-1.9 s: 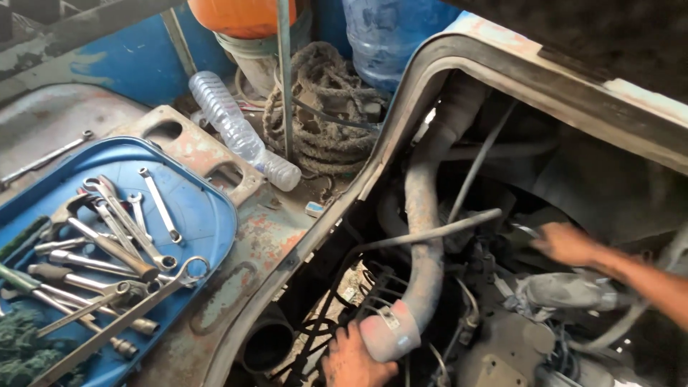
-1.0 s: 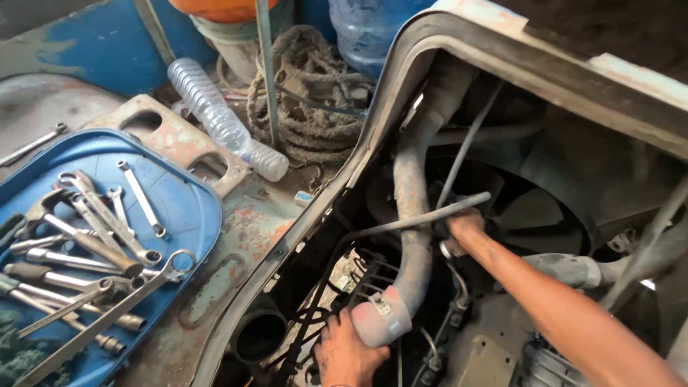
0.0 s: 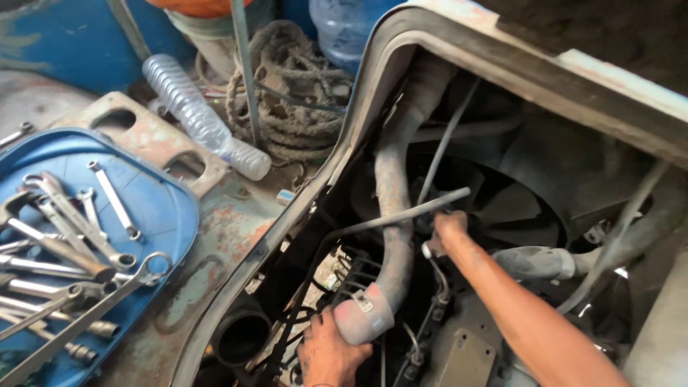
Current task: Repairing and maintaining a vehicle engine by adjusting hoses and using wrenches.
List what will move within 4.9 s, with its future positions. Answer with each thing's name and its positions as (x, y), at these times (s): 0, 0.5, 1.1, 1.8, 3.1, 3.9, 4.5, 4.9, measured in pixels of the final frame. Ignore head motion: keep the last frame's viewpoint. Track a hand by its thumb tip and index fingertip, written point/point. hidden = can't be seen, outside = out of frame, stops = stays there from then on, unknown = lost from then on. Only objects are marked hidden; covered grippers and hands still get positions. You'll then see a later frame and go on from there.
large open-end wrench: (433, 243) (436, 245) (477, 227) (454, 239) (466, 235) (461, 234) (518, 221) (466, 229)
right hand: (432, 209)/(436, 219) (433, 214)/(437, 222) (456, 216)/(465, 215) (443, 217)/(447, 227) (454, 217)/(461, 227) (457, 220)/(463, 219) (498, 224)/(509, 223) (455, 220)/(469, 225)

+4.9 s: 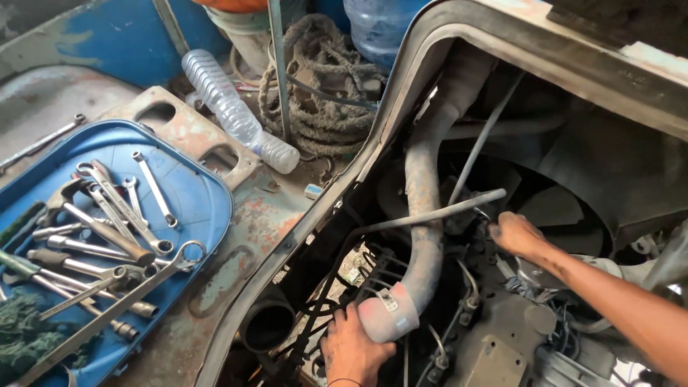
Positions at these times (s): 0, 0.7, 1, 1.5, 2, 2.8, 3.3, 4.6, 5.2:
large open-end wrench: (499, 235) (496, 238) (506, 231) (526, 226) (501, 238) (513, 233) (526, 215) (452, 233) (450, 228)
right hand: (488, 226)/(502, 231) (487, 226)/(500, 226) (492, 223)/(498, 232) (512, 229)/(522, 231) (487, 227)/(502, 231) (498, 227)/(512, 230) (520, 214)/(519, 210) (468, 205)/(462, 215) (490, 212)/(479, 208)

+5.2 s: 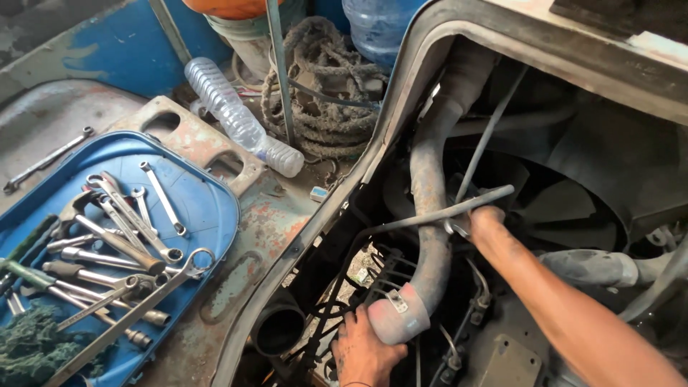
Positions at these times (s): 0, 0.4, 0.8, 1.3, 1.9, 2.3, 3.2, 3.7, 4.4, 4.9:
large open-end wrench: (460, 224) (507, 239) (525, 224) (537, 205) (544, 204) (558, 214) (471, 228) (549, 219) (456, 233) (503, 242)
right hand: (500, 207)/(489, 203) (499, 213)/(499, 213) (504, 213)/(514, 222) (529, 208)/(538, 210) (536, 205)/(533, 195) (532, 214)/(537, 203) (477, 198)/(480, 204) (514, 212)/(520, 212) (467, 201)/(467, 206) (498, 218)/(496, 220)

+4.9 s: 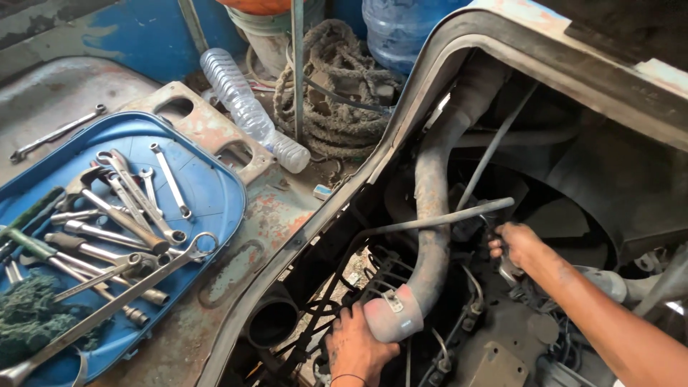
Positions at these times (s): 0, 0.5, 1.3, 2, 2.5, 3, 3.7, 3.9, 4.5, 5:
large open-end wrench: (501, 252) (507, 243) (517, 245) (513, 246) (546, 217) (502, 247) (477, 234) (486, 237) (576, 216) (504, 252)
right hand: (498, 228)/(496, 229) (497, 224)/(497, 230) (502, 231)/(503, 237) (503, 226)/(503, 230) (528, 220)/(525, 212) (497, 225)/(493, 228) (477, 208)/(481, 210) (479, 209)/(485, 213) (541, 213)/(544, 205) (501, 232)/(497, 234)

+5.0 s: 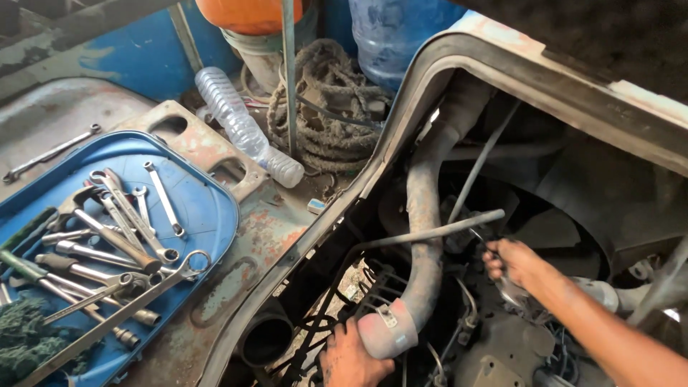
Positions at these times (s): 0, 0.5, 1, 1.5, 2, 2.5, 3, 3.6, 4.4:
large open-end wrench: (497, 267) (466, 259) (471, 264) (534, 220) (544, 280) (473, 327) (391, 366) outside (211, 379)
thin bent gray metal rod: (427, 234) (427, 234) (427, 234) (427, 234) (427, 234) (427, 234) (427, 234) (426, 223) (342, 224)
left hand: (386, 371)/(351, 322) (385, 373)/(350, 324) (387, 374)/(349, 324) (385, 370)/(349, 320) (389, 366)/(351, 318) (386, 346)/(352, 310) (365, 343)/(380, 336) (182, 360)/(216, 363) (179, 350)/(212, 356)
right hand: (493, 246)/(489, 249) (472, 230)/(471, 231) (471, 232)/(469, 235) (511, 222)/(509, 215) (519, 268)/(520, 265) (463, 334)/(466, 335) (392, 371)/(382, 373) (470, 224)/(478, 209) (341, 243)/(371, 210)

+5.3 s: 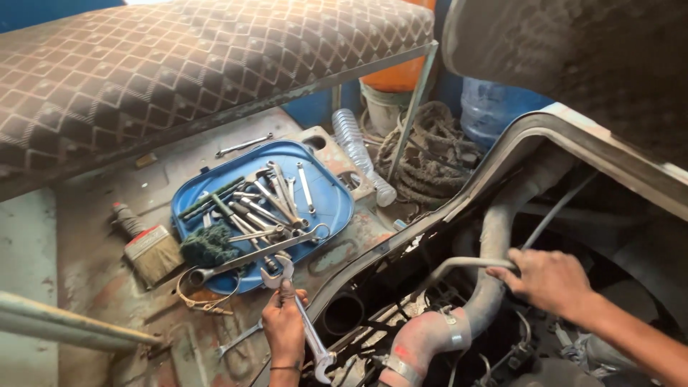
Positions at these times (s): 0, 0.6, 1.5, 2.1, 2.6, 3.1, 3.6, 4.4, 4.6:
large open-end wrench: (302, 318) (295, 317) (305, 313) (325, 310) (252, 315) (263, 308) stops
thin bent gray metal rod: (492, 263) (449, 219) (470, 241) (486, 242) (486, 242) (486, 242) (486, 242) hidden hidden
left hand: (286, 281)/(303, 296) (284, 288)/(299, 298) (297, 278)/(307, 295) (284, 294)/(304, 294) (249, 318)/(248, 322) (237, 314)/(247, 316) (261, 302)/(270, 305) (273, 288)/(282, 291) (271, 287)/(281, 289)
right hand: (487, 276)/(513, 267) (451, 227)/(471, 220) (488, 243)/(499, 239) (334, 331)/(339, 316) (295, 302)/(283, 290) (352, 226)/(356, 221) (281, 221)/(273, 211) (278, 227)/(281, 221) (287, 226)/(285, 224)

